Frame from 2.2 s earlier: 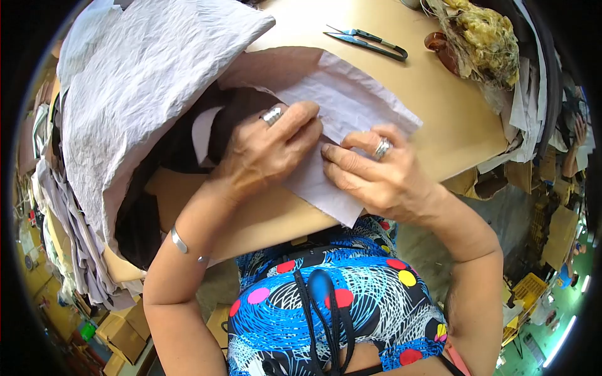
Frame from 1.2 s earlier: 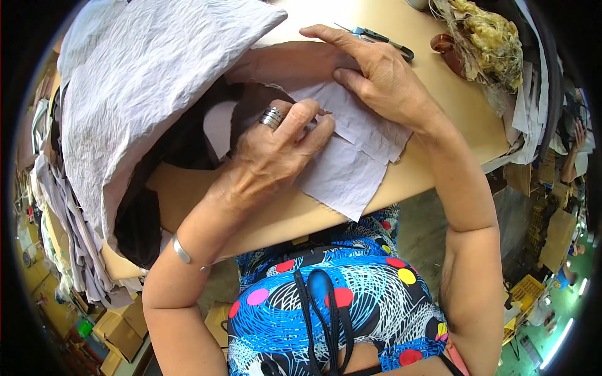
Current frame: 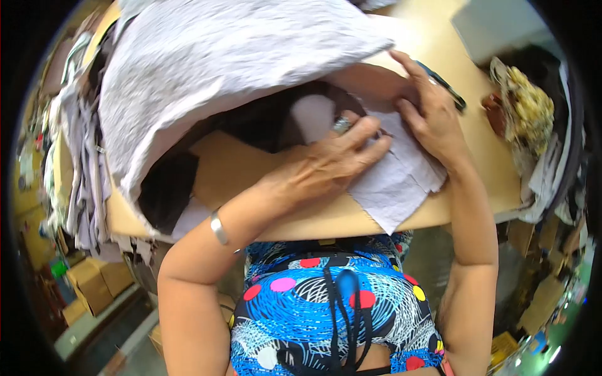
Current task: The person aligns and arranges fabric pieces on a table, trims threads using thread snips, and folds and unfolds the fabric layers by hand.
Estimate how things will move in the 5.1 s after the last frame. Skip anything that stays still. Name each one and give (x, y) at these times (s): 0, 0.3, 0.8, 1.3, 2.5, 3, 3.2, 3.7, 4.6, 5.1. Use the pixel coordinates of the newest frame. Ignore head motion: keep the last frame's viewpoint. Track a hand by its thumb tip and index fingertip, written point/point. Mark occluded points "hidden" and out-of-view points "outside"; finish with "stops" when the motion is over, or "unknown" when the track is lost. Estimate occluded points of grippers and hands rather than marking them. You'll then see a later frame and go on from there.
large crinkled lavender fabric: (245, 66) (227, 76) (222, 79) (251, 59) (261, 55) (264, 52) (265, 52) (259, 50) (260, 50) (254, 48)
dark brown fabric piece: (292, 115) (300, 116) (297, 114) (288, 111) (286, 111) (296, 115) (297, 115) (285, 111) (284, 111) (279, 111)
left hand: (358, 154)/(383, 140) (359, 158)/(383, 139) (361, 159)/(381, 141) (356, 154)/(389, 140) (349, 154)/(387, 131) (363, 168)/(400, 159) (364, 166)/(403, 156) (345, 152)/(379, 139) (352, 160)/(375, 142) (339, 154)/(369, 142)
right hand: (403, 101)/(393, 52) (405, 102)/(394, 54) (403, 103)/(394, 55) (400, 102)/(392, 49) (404, 98)/(390, 54) (401, 102)/(387, 58) (400, 102)/(387, 58) (400, 99)/(384, 48) (395, 92)/(381, 46) (395, 93)/(377, 47)

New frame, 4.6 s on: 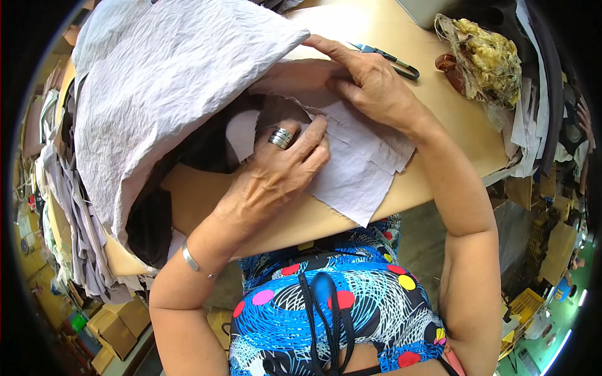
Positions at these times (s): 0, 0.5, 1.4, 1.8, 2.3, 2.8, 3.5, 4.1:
large crinkled lavender fabric: (188, 83) (183, 82) (188, 74) (191, 69) (186, 76) (191, 78) (197, 79) (189, 83)
left hand: (303, 161)/(323, 137) (291, 159)/(315, 139) (308, 161)/(314, 149) (333, 180)/(350, 167) (283, 149)/(312, 133) (292, 150)/(317, 134) (290, 159)/(302, 145) (281, 143)/(308, 128)
right hand: (333, 80)/(304, 39) (334, 81)/(302, 41) (327, 77)/(295, 37) (329, 79)/(293, 40) (319, 77)/(297, 38) (322, 72)/(300, 36) (327, 76)/(305, 43) (336, 102)/(324, 86)

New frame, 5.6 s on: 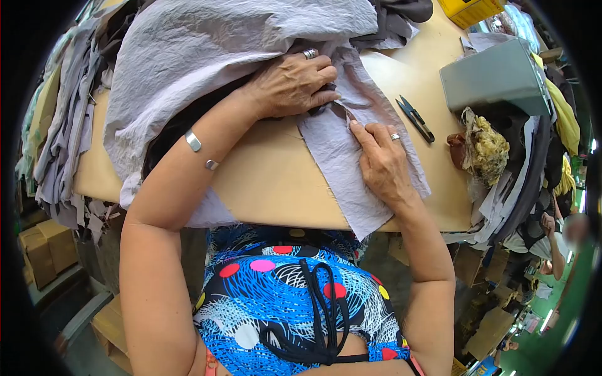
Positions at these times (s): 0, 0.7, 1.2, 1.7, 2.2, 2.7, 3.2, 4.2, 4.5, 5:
large crinkled lavender fabric: (240, 52) (235, 53) (224, 53) (218, 39) (217, 41) (243, 36) (254, 26) (258, 21) (256, 20) (252, 12)
dark brown fabric piece: (230, 94) (212, 105) (292, 76) (305, 62) (306, 63) (306, 63) (307, 58) (306, 62) (300, 63) (292, 48)
left hand: (334, 94)/(325, 79) (318, 86)/(329, 80) (300, 122)/(316, 110) (308, 129)/(325, 107) (307, 122)/(317, 110) (308, 114)/(314, 108) (308, 119)/(327, 106) (300, 122)/(316, 115) (308, 126)/(321, 117) (287, 107)/(324, 90)
right hand: (367, 150)/(356, 124) (370, 150)/(356, 125) (373, 152)/(358, 127) (372, 152)/(358, 126) (372, 152)/(358, 127) (376, 132)/(368, 113) (361, 82)/(366, 49) (361, 79)/(364, 52) (359, 76)/(364, 50) (346, 81)/(347, 50)

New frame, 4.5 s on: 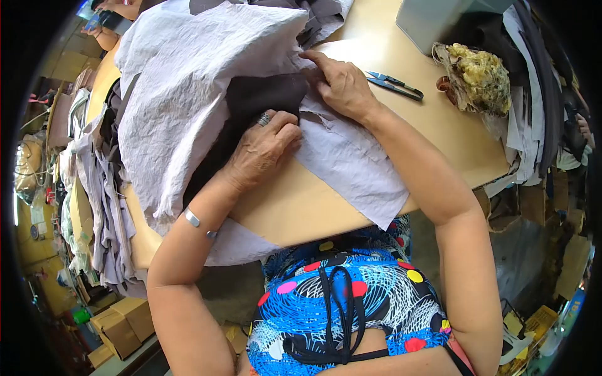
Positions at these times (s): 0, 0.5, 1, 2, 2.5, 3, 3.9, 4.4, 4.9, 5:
large crinkled lavender fabric: (198, 89) (187, 88) (204, 83) (206, 97) (208, 103) (205, 104) (205, 103) (201, 112) stops
dark brown fabric piece: (254, 99) (237, 94) (254, 119) (263, 110) (265, 111) (266, 111) (265, 109) stops
left hand: (292, 146)/(297, 133) (264, 140)/(282, 112) (278, 134)/(289, 116) (289, 177)/(292, 164) (302, 167)/(311, 153) (298, 161)/(305, 151) (296, 157)/(308, 143) (313, 141)/(307, 137) (312, 133)/(309, 130) (310, 133)/(307, 131)
right hand: (312, 78)/(302, 53) (296, 93)/(287, 63) (305, 89)/(299, 55) (328, 91)/(306, 70) (348, 158)/(336, 143) (345, 161)/(333, 139) (355, 146)/(336, 135) (321, 130)/(321, 125) stops

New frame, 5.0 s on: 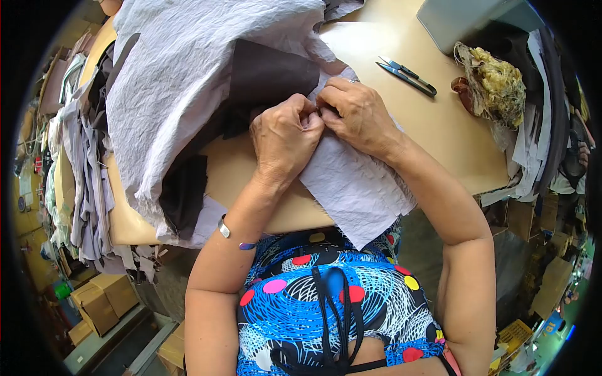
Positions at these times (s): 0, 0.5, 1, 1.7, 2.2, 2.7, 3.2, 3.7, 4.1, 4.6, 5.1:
left hand: (312, 113)/(309, 110) (311, 115)/(307, 114) (309, 112)/(306, 109) (305, 111)/(302, 109) (307, 107)/(304, 108) (308, 107)/(304, 110) (308, 108)/(304, 111) (303, 108)/(300, 105) (299, 111)/(299, 102) (301, 122)/(312, 110) (298, 122)/(311, 111)
right hand: (324, 109)/(324, 103) (322, 109)/(321, 101) (322, 106)/(322, 103) (318, 102)/(319, 98) (317, 102)/(317, 99) (317, 104)/(316, 99) (318, 100)/(318, 99) (337, 95)/(328, 88) (341, 137)/(329, 120) (343, 137)/(329, 122) (342, 137)/(330, 117)

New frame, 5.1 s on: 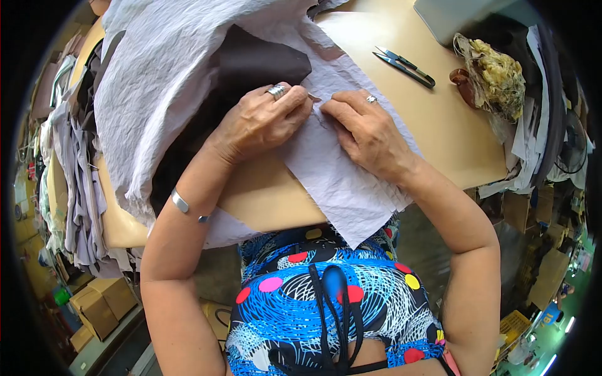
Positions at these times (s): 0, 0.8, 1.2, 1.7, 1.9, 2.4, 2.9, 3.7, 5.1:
dark brown fabric piece: (254, 62) (252, 59) (252, 54) (254, 51) (252, 51) (259, 41) (266, 34) (267, 35) (282, 27)
left hand: (293, 114)/(306, 102) (287, 105)/(296, 94) (282, 100)/(289, 89) (285, 95)/(288, 89) (284, 96)/(287, 89) (283, 86)/(281, 81) (272, 83)/(282, 71) (282, 86)/(283, 69) (270, 68)/(281, 53)
right hand: (339, 129)/(327, 108) (344, 125)/(330, 112) (340, 130)/(325, 108) (337, 118)/(310, 91) (334, 120)/(312, 90) (326, 119)/(312, 93) (325, 113)/(309, 85) (322, 102)/(311, 82) (319, 105)/(303, 76)

